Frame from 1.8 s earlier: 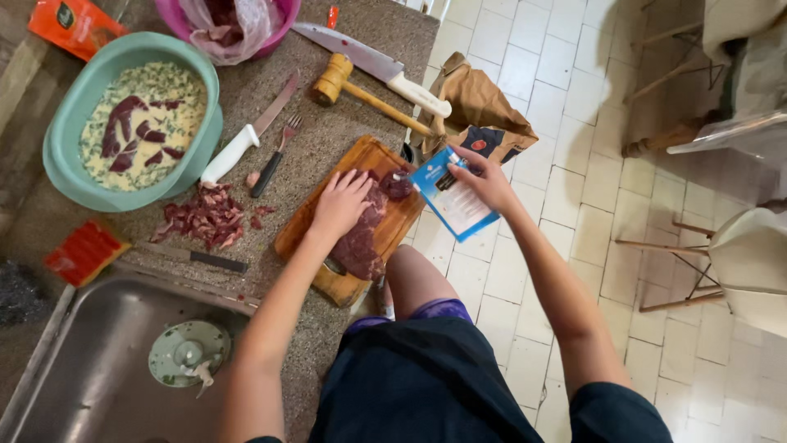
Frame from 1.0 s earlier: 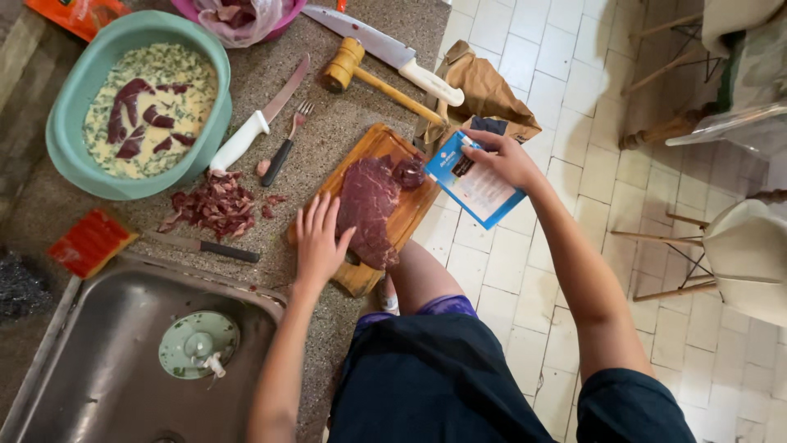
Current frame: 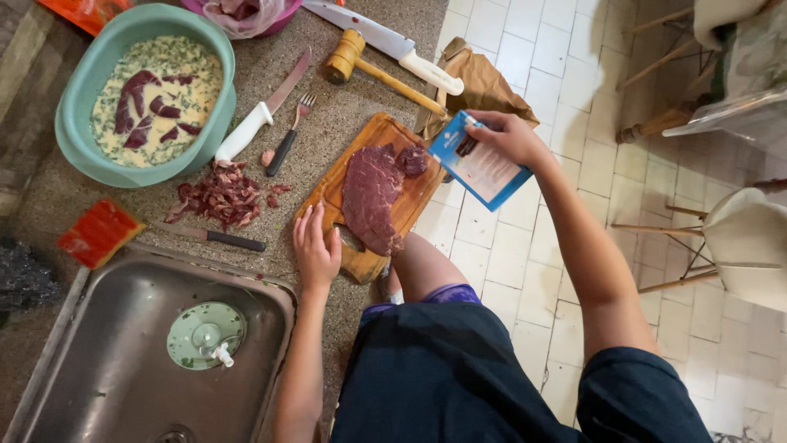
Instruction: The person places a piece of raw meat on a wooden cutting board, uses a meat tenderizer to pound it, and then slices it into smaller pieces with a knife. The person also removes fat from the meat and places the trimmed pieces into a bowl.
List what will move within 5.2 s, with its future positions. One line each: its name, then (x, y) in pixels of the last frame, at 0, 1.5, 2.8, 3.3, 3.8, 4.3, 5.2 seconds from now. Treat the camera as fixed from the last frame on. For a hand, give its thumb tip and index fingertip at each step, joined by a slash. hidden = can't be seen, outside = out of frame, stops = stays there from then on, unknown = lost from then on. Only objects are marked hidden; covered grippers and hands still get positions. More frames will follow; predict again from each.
blue salt box: (481, 160) (422, 159) (448, 210) (444, 206) (439, 205) (449, 161) (344, 75)
left hand: (336, 230)/(323, 207) (333, 230)/(324, 207) (334, 231)/(324, 209) (334, 231)/(327, 209) (349, 239)/(344, 235) (360, 233)/(351, 232) (355, 224)/(346, 216)
right hand: (465, 134)/(465, 114) (408, 135)/(406, 108) (428, 190)/(419, 167) (426, 185)/(419, 162) (424, 188)/(414, 163) (447, 134)/(441, 107) (387, 84)/(383, 53)

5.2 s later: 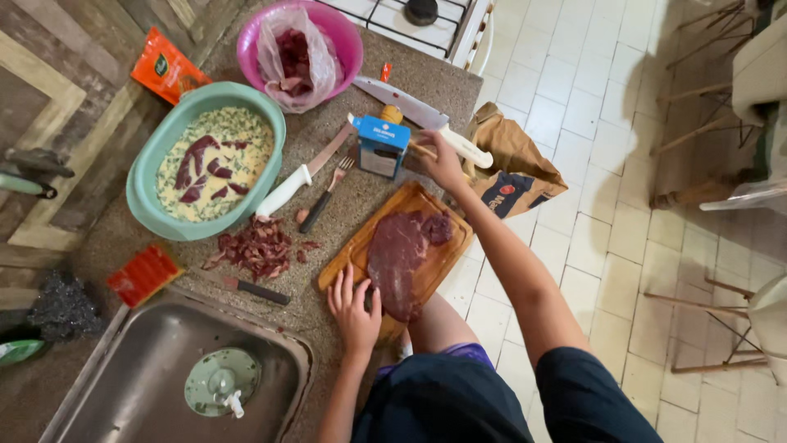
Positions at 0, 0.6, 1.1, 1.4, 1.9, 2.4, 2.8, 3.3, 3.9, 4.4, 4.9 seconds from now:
wooden meat mallet: (408, 138) (473, 165) (514, 277) (492, 266) (407, 277) (414, 278) (418, 282) (421, 258) (400, 254) (428, 283) (425, 286)
large slice of raw beef: (398, 256) (403, 261) (407, 233) (414, 222) (407, 238) stops
left hand: (377, 291)/(370, 282) (401, 233)/(393, 223) (418, 194)/(413, 183) (412, 249)/(414, 226) (394, 306)/(369, 272) (361, 284)/(350, 257) (364, 279)/(355, 255) (371, 281)/(353, 256) stops
right hand: (420, 158)/(419, 131) (475, 197)/(485, 179) (508, 304)/(511, 286) (503, 301)/(500, 277) (433, 314)/(421, 289) (437, 316)/(428, 292) (442, 320)/(431, 295) (442, 295)/(432, 271) (425, 288)/(414, 264) (449, 317)/(439, 293) (446, 322)/(436, 297)

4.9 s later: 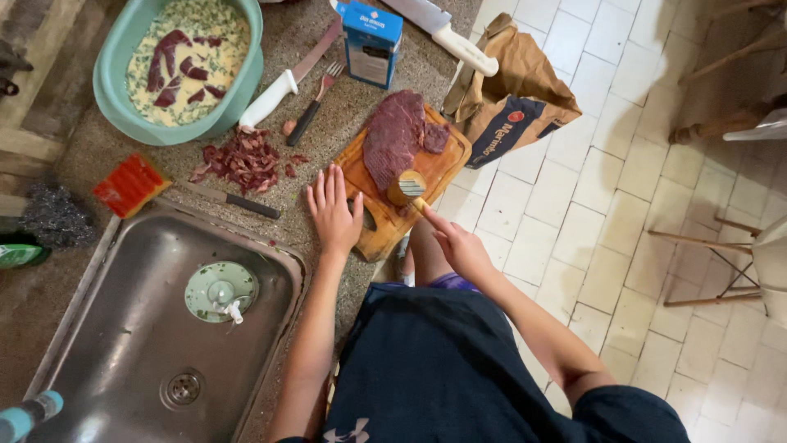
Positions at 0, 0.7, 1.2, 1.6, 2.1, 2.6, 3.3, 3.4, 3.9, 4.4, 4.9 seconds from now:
blue salt box: (370, 44) (370, 44) (370, 44) (370, 44) (370, 44) (370, 44) (371, 40) (371, 40) (456, 120) (461, 140) (458, 147)
wooden meat mallet: (412, 193) (406, 152) (401, 125) (380, 142) (395, 179) (436, 52) (406, 43) stops
right hand: (434, 235)/(425, 209) (426, 201)/(419, 173) (423, 177)/(416, 147) (416, 186)/(396, 156) (419, 221)/(406, 195) (450, 78)/(451, 90) (364, 75)/(376, 22) (372, 58)/(383, 32) (456, 112)/(450, 76) (444, 128)/(434, 93) (437, 127)/(423, 97)

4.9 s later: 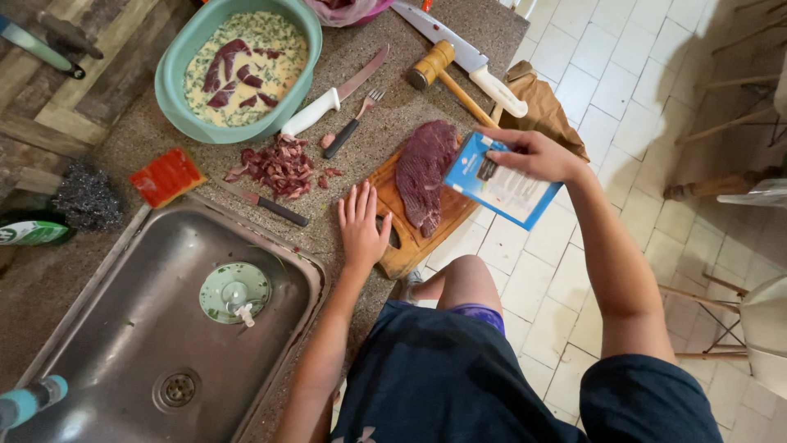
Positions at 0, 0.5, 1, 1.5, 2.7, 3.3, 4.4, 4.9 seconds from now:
blue salt box: (503, 180) (510, 179) (503, 183) (534, 156) (517, 242) (518, 242) (475, 146) (415, 93)
large slice of raw beef: (423, 174) (423, 174) (423, 174) (430, 170) (420, 127) outside (268, 47) (255, 54)
left hand: (391, 217)/(374, 188) (390, 216)/(373, 188) (390, 216)/(380, 187) (424, 156)/(416, 131) (412, 105)/(412, 87) outside (276, 39)/(278, 37) (325, 9)/outside
right hand: (484, 158)/(472, 130) (500, 157)/(490, 132) (488, 156)/(476, 127) (547, 155)/(563, 116) (537, 236)/(538, 224) (538, 236)/(535, 232) (484, 159)/(503, 134) (419, 107)/(435, 93)

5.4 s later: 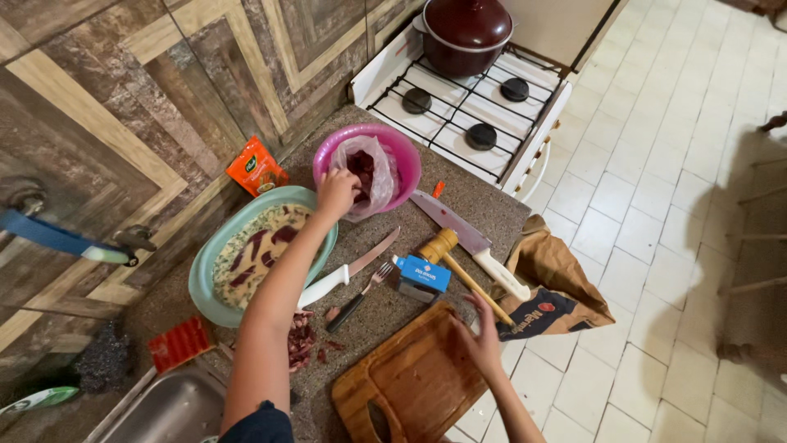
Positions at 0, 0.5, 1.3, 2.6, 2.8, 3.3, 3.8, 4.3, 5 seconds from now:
small fatty piece of raw beef: (358, 187) (357, 171) (423, 355) (422, 375) (448, 394) (419, 369) (420, 371) (419, 368) (430, 372)
large white-handled chef's knife: (470, 240) (470, 240) (470, 240) (470, 240) (470, 240) (470, 240) (475, 235) (495, 232) (491, 433)
left hand: (359, 191)/(360, 185) (353, 158)/(354, 157) (415, 375)/(423, 357) (421, 372)/(417, 355) (439, 381)/(435, 354) (421, 383)/(419, 355) (447, 393)/(447, 365) (393, 375)/(388, 354) (412, 371)/(415, 351)
right hand: (455, 320)/(473, 292) (501, 355)/(515, 330) (488, 372)/(493, 352) (485, 320)/(488, 302) (485, 320)/(491, 299) (477, 308)/(475, 280) (498, 279)/(501, 254) (516, 277)/(514, 248) outside

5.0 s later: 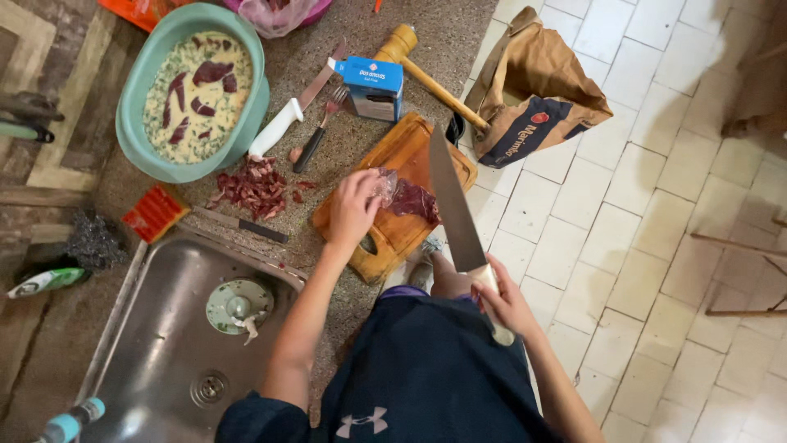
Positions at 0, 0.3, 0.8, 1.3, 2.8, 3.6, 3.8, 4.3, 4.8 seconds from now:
small fatty piece of raw beef: (403, 197) (400, 193) (413, 160) (418, 180) stops
large white-handled chef's knife: (464, 234) (458, 264) (469, 286) (468, 244) (407, 246) (397, 228) (397, 222) (404, 250) (398, 231)
left hand: (381, 197)/(379, 177) (382, 204)/(368, 186) (411, 166)/(407, 154) (391, 254)/(392, 236) (381, 221)/(388, 214) (380, 221)/(380, 221) (382, 223)/(383, 221) stops
right hand: (478, 286)/(484, 254) (464, 314)/(473, 284) (468, 335)/(482, 304) (473, 310)/(483, 275) (421, 310)/(417, 279) (410, 288)/(402, 259) (409, 283)/(400, 254) (416, 317)/(415, 289) (411, 299)/(407, 268)

